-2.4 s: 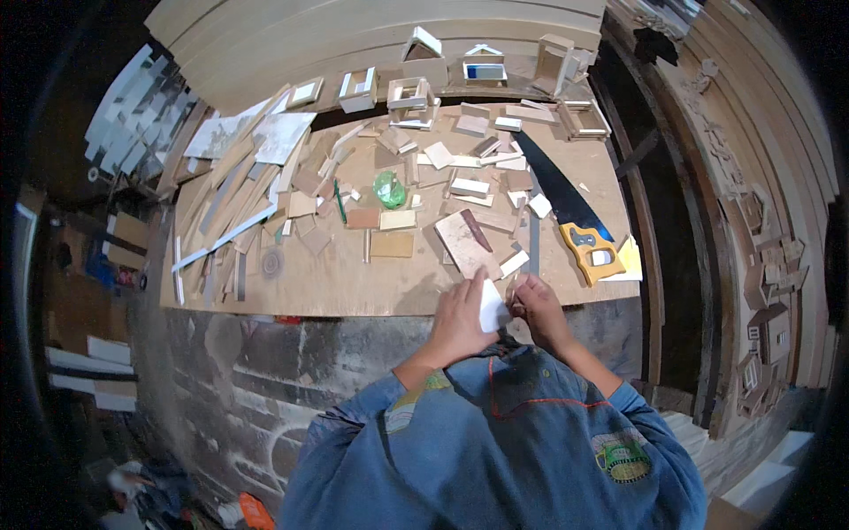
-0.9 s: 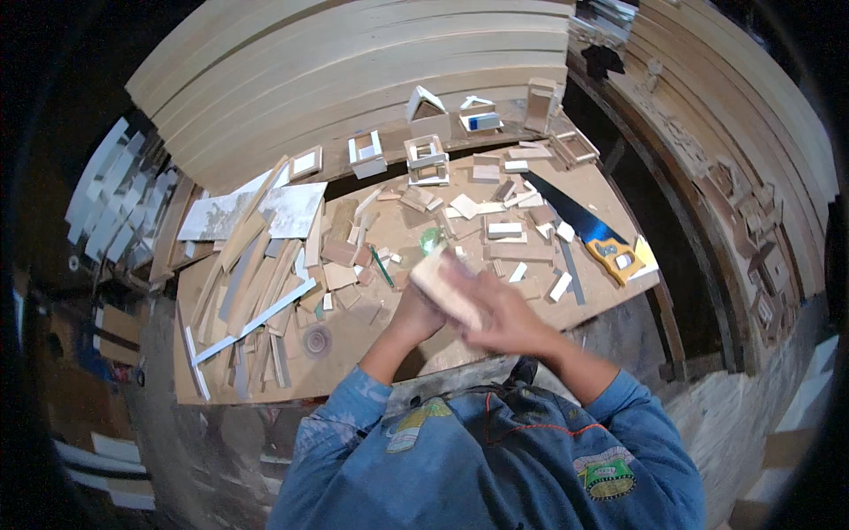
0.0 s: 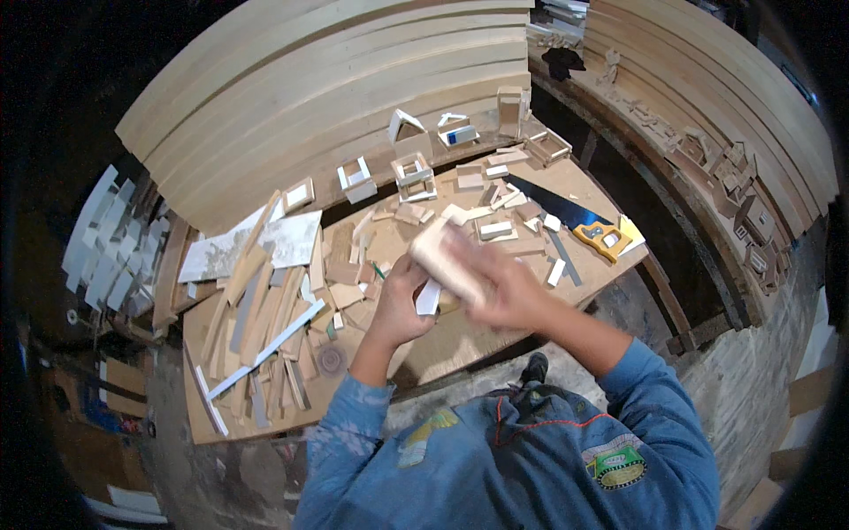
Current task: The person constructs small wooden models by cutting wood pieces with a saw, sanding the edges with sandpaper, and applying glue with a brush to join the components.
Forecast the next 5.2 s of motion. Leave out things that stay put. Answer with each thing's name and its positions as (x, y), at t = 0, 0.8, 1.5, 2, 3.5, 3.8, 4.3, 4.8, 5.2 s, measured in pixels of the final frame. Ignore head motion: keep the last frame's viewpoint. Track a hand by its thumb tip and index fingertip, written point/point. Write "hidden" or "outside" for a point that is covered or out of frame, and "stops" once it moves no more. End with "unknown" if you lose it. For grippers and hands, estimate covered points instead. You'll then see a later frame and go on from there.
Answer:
small plywood panel with one white and yellow face: (428, 297) (414, 281) (412, 259) (441, 319) (523, 325) (537, 290) (542, 290) (547, 291) (582, 294)
wooden sanding block with reddish sandpaper: (451, 262) (425, 247) (473, 280) (484, 322) (569, 316) (570, 323) (567, 290) (559, 226) (584, 268)
left hand: (449, 302)/(439, 269) (435, 279)/(426, 248) (404, 250)/(393, 224) (381, 324)/(472, 292) (548, 350)/(539, 305) (554, 336)/(540, 295) (545, 315)/(529, 269) (552, 321)/(544, 257) (570, 297)/(573, 269)
right hand: (463, 328)/(439, 256) (445, 302)/(417, 232) (471, 301)/(477, 251) (502, 361)/(479, 311) (590, 349)/(565, 302) (585, 357)/(566, 300) (568, 329)/(561, 264) (563, 259)/(555, 210) (580, 304)/(585, 254)

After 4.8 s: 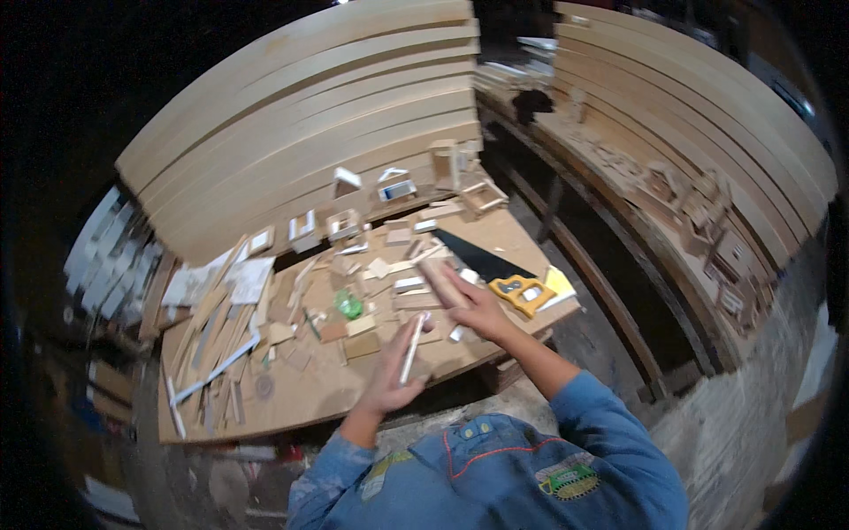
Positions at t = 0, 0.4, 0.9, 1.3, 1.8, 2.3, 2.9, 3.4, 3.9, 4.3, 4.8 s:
small plywood panel with one white and yellow face: (413, 348) (460, 352) (452, 359) (455, 357) (427, 355) (397, 361) (373, 371) (353, 362) (339, 360) (336, 343) (355, 312)
wooden sanding block with reddish sandpaper: (443, 285) (480, 324) (473, 339) (473, 316) (438, 320) (411, 333) (430, 334) (446, 321) stops
left hand: (418, 377)/(412, 317) (433, 356)/(463, 327) (481, 365)/(480, 339) (456, 372)/(456, 336) (440, 363)/(432, 331) (420, 361)/(418, 341) (386, 388)/(354, 355) (366, 374)/(331, 339) (330, 359)/(340, 358) (325, 335)/(330, 336) (343, 307)/(350, 303)
right hand: (445, 318)/(446, 268) (470, 362)/(480, 311) (481, 375)/(467, 322) (476, 353)/(465, 300) (448, 362)/(430, 305) (418, 371)/(403, 314) (438, 357)/(420, 314) (357, 361)/(357, 360) (356, 360)/(358, 367) (348, 342)/(346, 337) (386, 297)/(388, 300)

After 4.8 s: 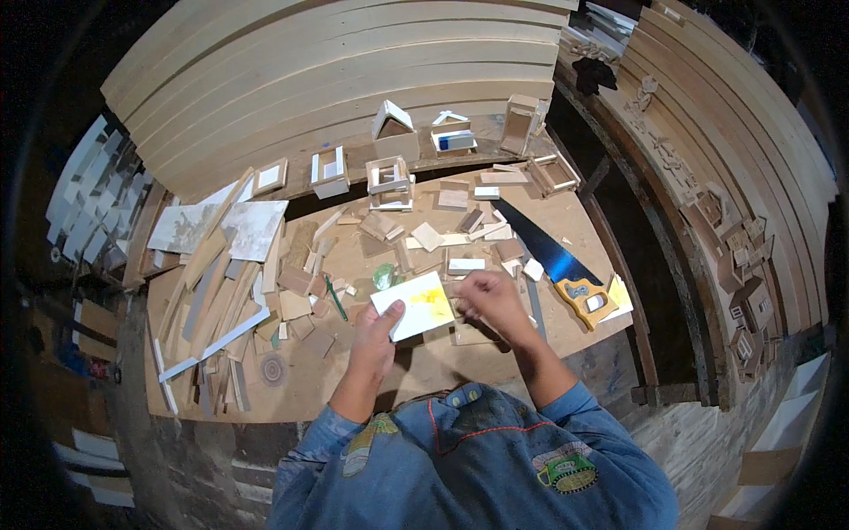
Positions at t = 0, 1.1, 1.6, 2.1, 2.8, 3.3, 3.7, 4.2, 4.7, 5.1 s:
small plywood panel with one white and yellow face: (413, 306) (439, 279) (431, 321) (432, 324) (366, 296) (356, 271) (360, 268) (367, 261) (368, 260) (356, 266)
small open wooden box frame with a white side: (387, 175) (387, 175) (387, 175) (387, 175) (387, 175) (382, 176) (355, 226) (356, 252) (356, 253) (351, 258)
left hand: (399, 300)/(405, 291) (414, 284)/(430, 272) (410, 314)/(450, 304) (422, 324)/(438, 311) (310, 294)/(372, 269) (308, 267)/(360, 245) (310, 261)/(360, 234) (313, 267)/(359, 236) (315, 263)/(358, 231) (305, 266)/(353, 227)
right hand: (455, 290)/(452, 290) (462, 312)/(458, 251) (463, 346)/(444, 285) (456, 300)/(442, 295) (399, 200)/(376, 153) (399, 189)/(376, 146) (387, 245)/(339, 191) (395, 267)/(331, 221) (399, 275)/(334, 221) (399, 277)/(344, 202)

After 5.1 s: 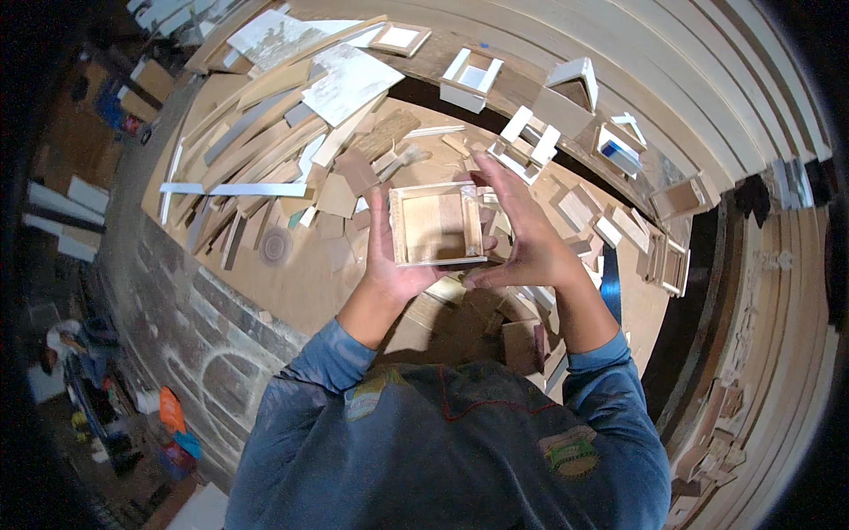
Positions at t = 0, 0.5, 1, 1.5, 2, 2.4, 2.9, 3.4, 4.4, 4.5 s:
small plywood panel with one white and yellow face: (434, 227) (442, 236) (452, 243) (454, 251) (456, 256) (434, 257) (395, 291) (359, 344) (342, 341) (346, 335)
small open wooden box frame with a white side: (435, 224) (442, 236) (453, 242) (454, 252) (457, 259) (435, 256) (395, 290) (359, 345) (353, 326) (355, 324)
left hand: (375, 186)/(462, 180) (375, 188)/(444, 184) (377, 193)/(469, 198) (383, 198)/(469, 204) (410, 224)/(465, 218) (392, 237)/(464, 217) (354, 278)/(405, 248) (328, 314)/(363, 315) (341, 326)/(355, 272) (342, 319)/(356, 270)
right hand: (472, 280)/(476, 157) (470, 278)/(484, 166) (475, 286)/(473, 170) (479, 295)/(470, 183) (481, 300)/(466, 194) (478, 317)/(487, 193) (428, 355)/(451, 243) (379, 374)/(393, 312) (360, 340)/(406, 290) (363, 335)/(407, 288)

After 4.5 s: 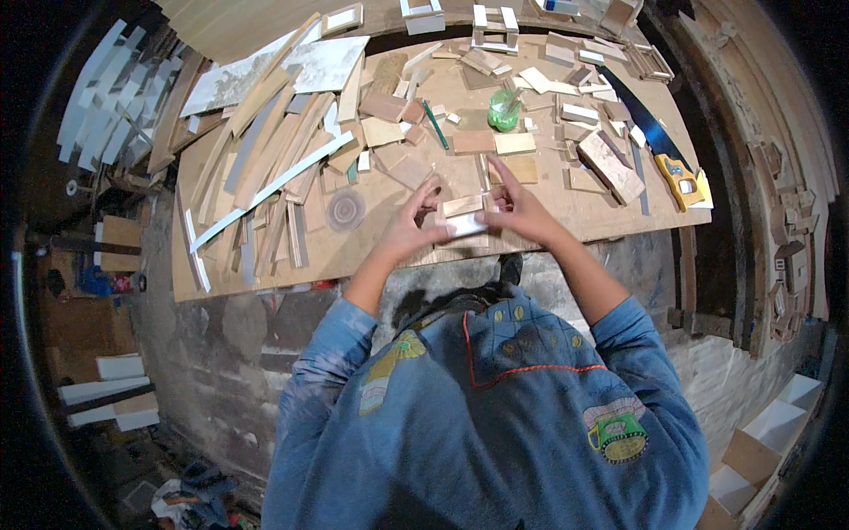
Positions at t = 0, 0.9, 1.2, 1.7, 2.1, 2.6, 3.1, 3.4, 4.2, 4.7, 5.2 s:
small open wooden box frame with a white side: (466, 216) (443, 183) (429, 176) (418, 173) (427, 162) (434, 154) (456, 151) (466, 148) (460, 155) (456, 151) (431, 159)
thin glue brush: (512, 105) (512, 105) (516, 103) (508, 105) (504, 106) (504, 80) (470, 105) (459, 116) (469, 101) (467, 103) (513, 98)
left hand: (449, 226)/(434, 182) (411, 184)/(462, 174) (399, 187)/(443, 161) (401, 190)/(423, 159) (411, 180)/(435, 145) (421, 176)/(437, 137) (425, 168)/(467, 129) (436, 164)/(484, 130) (446, 173)/(457, 137) (455, 166)/(452, 127) (425, 178)/(427, 140)
right hand: (480, 218)/(488, 162) (517, 107)/(519, 117) (517, 106)/(525, 90) (505, 103)/(504, 97) (503, 100)/(505, 96) (527, 67)/(521, 63) (507, 99)/(496, 89) (504, 107)/(493, 96) (516, 90)/(505, 74) (519, 96)/(501, 73) (525, 88)/(518, 80)

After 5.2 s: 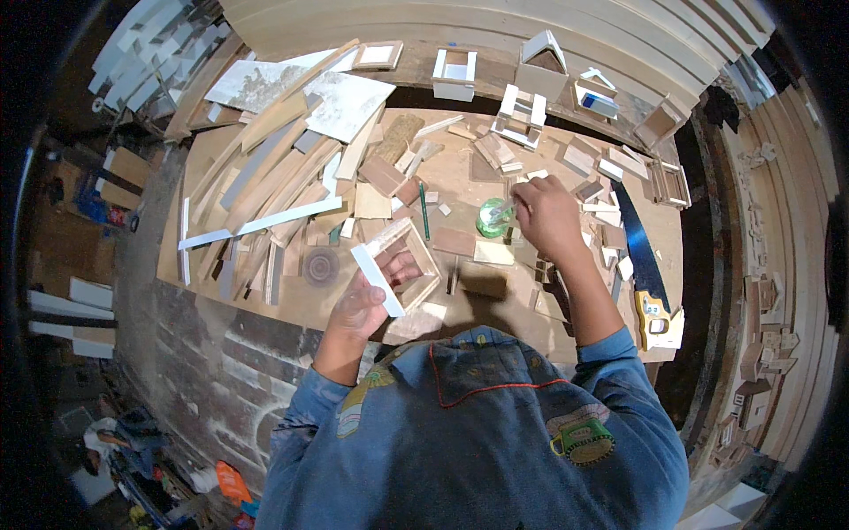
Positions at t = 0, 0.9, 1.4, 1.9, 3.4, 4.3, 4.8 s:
small open wooden box frame with a white side: (397, 268) (403, 263) (408, 266) (403, 266) (396, 260) (392, 253) (386, 251)
thin glue brush: (505, 209) (457, 214) (435, 225) (500, 208) (498, 207) (450, 252) (463, 250)
left hand: (381, 294)/(403, 240) (390, 288)/(414, 233) (398, 294)/(415, 233) (389, 292)/(406, 239) (379, 280)/(403, 232) (377, 273)/(403, 228) (369, 272)/(399, 227)
right hand: (521, 204)/(516, 193) (497, 213)/(489, 204) (474, 227)/(466, 216) (512, 208)/(509, 197) (507, 200)/(508, 195) (482, 243)/(474, 241) (497, 233)/(489, 231)

